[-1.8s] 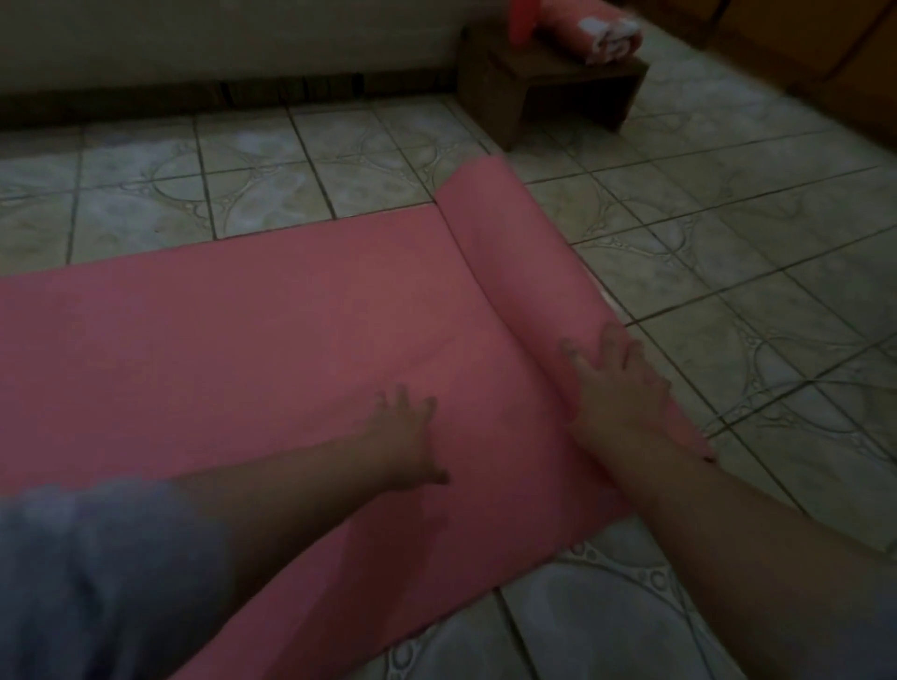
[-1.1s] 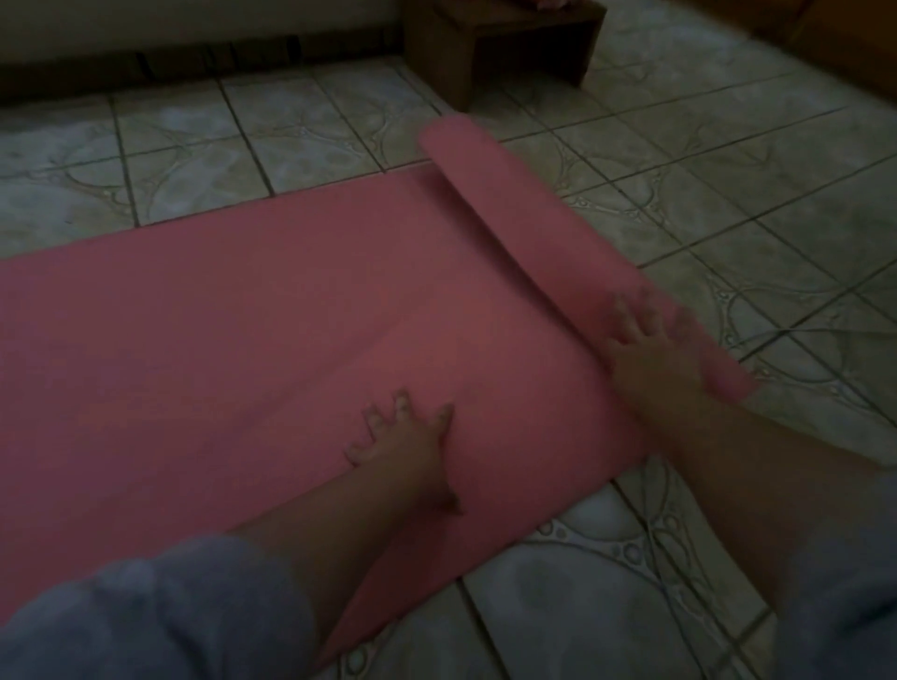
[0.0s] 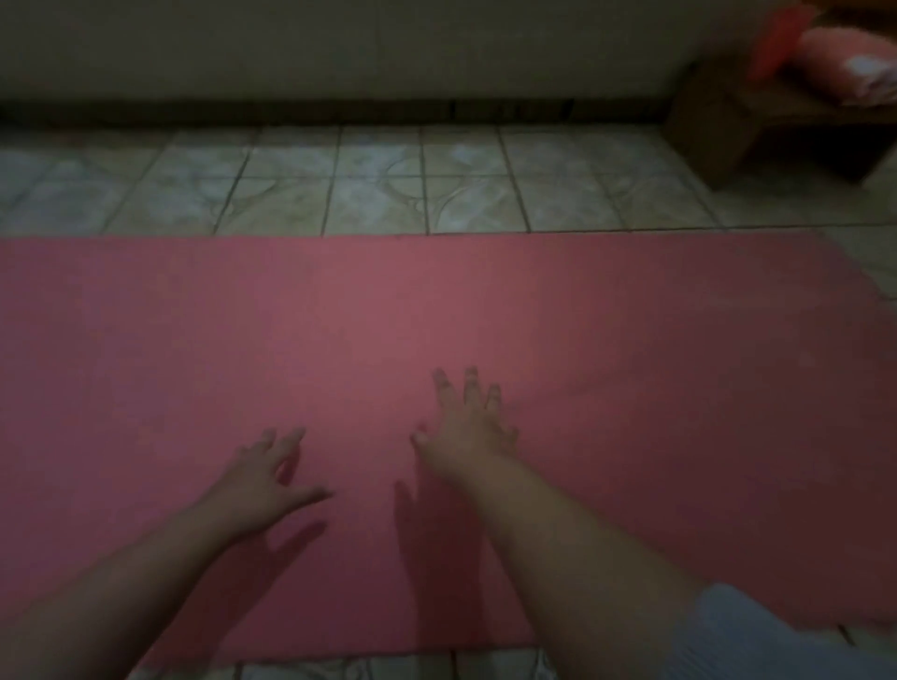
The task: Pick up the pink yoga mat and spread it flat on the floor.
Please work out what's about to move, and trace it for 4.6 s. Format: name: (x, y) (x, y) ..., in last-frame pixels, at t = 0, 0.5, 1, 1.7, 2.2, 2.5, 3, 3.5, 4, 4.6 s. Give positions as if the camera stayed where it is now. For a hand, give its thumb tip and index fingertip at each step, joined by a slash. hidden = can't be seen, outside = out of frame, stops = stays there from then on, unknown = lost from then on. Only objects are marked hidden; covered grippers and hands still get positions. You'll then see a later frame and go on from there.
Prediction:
pink yoga mat: (406, 393) (392, 389) (404, 393) (409, 393) (421, 392) (423, 383) (422, 381) (417, 376) (420, 378) (420, 391)
left hand: (331, 493)/(301, 421) (310, 541)/(263, 447) (357, 540)/(311, 448) (359, 499)/(310, 416) (363, 492)/(315, 410) (365, 478)/(318, 400) (357, 483)/(308, 400) (340, 472)/(291, 395) (337, 477)/(286, 398) (327, 495)/(278, 410)
right hand: (411, 433)/(437, 367) (420, 509)/(458, 420) (467, 502)/(499, 417) (435, 496)/(482, 402) (474, 501)/(513, 411) (474, 486)/(510, 398) (501, 492)/(550, 409) (481, 481)/(528, 399) (489, 483)/(535, 400) (486, 518)/(534, 429)

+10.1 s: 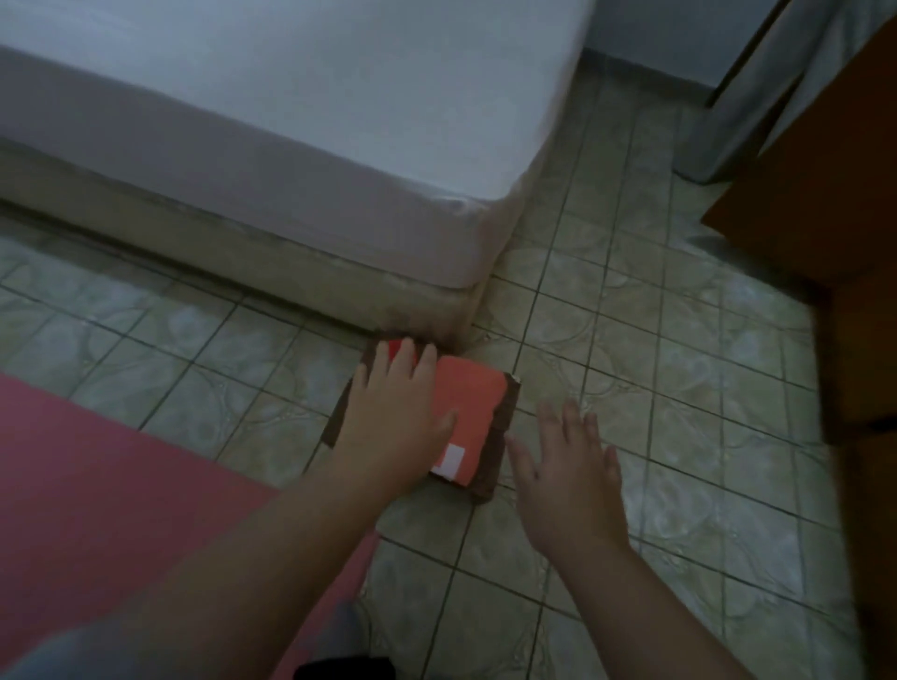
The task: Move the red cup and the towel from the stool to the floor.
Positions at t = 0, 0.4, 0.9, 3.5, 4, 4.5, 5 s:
red plastic cup: (397, 346) (397, 346) (399, 358) (240, 372) stops
folded coral and white towel: (465, 411) (465, 411) (450, 418) (407, 397) (408, 400) (376, 399) (292, 392)
left hand: (456, 398)/(428, 332) (403, 441)/(382, 400) (418, 384)/(371, 336) (282, 371)/(250, 357) (376, 392)/(367, 376) (359, 413)/(358, 381) (266, 408)/(273, 380)
right hand: (511, 429)/(542, 392) (437, 370)/(463, 343) (413, 408)/(448, 377) (373, 387)/(400, 355) (418, 382)/(447, 368) (386, 399)/(407, 376) (304, 385)/(338, 354)

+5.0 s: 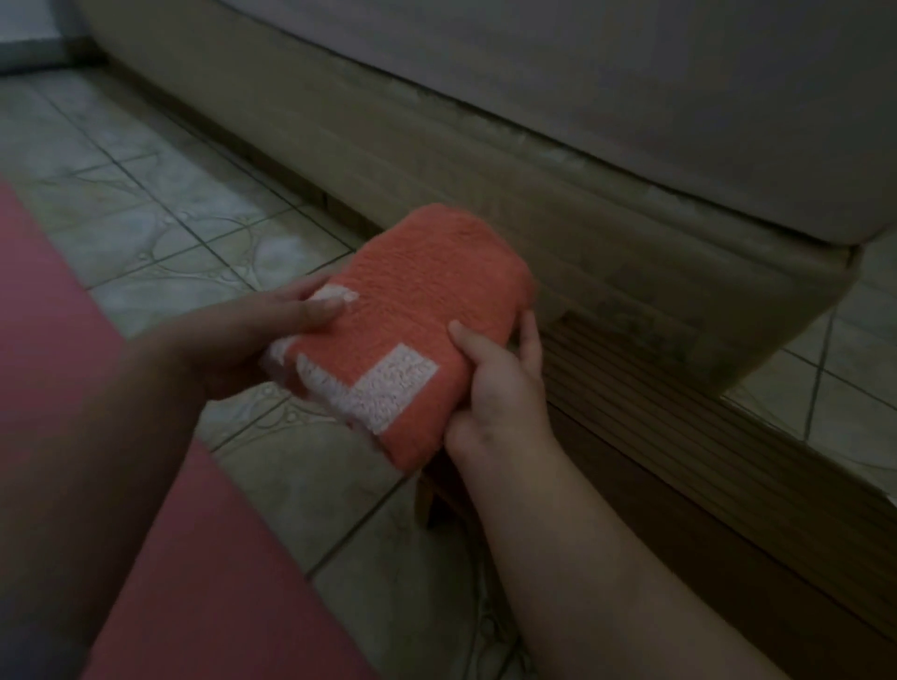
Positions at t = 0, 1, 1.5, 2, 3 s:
folded coral and white towel: (411, 329) (376, 403) (371, 398) (371, 400) (388, 387)
left hand: (349, 313)/(380, 290) (331, 431)/(284, 393) (351, 434)/(297, 423) (359, 462)/(299, 428) (334, 409)/(325, 371)
right hand: (442, 325)/(521, 300) (363, 435)/(436, 402) (402, 387)/(466, 411) (434, 382)/(471, 378) (361, 412)/(422, 389)

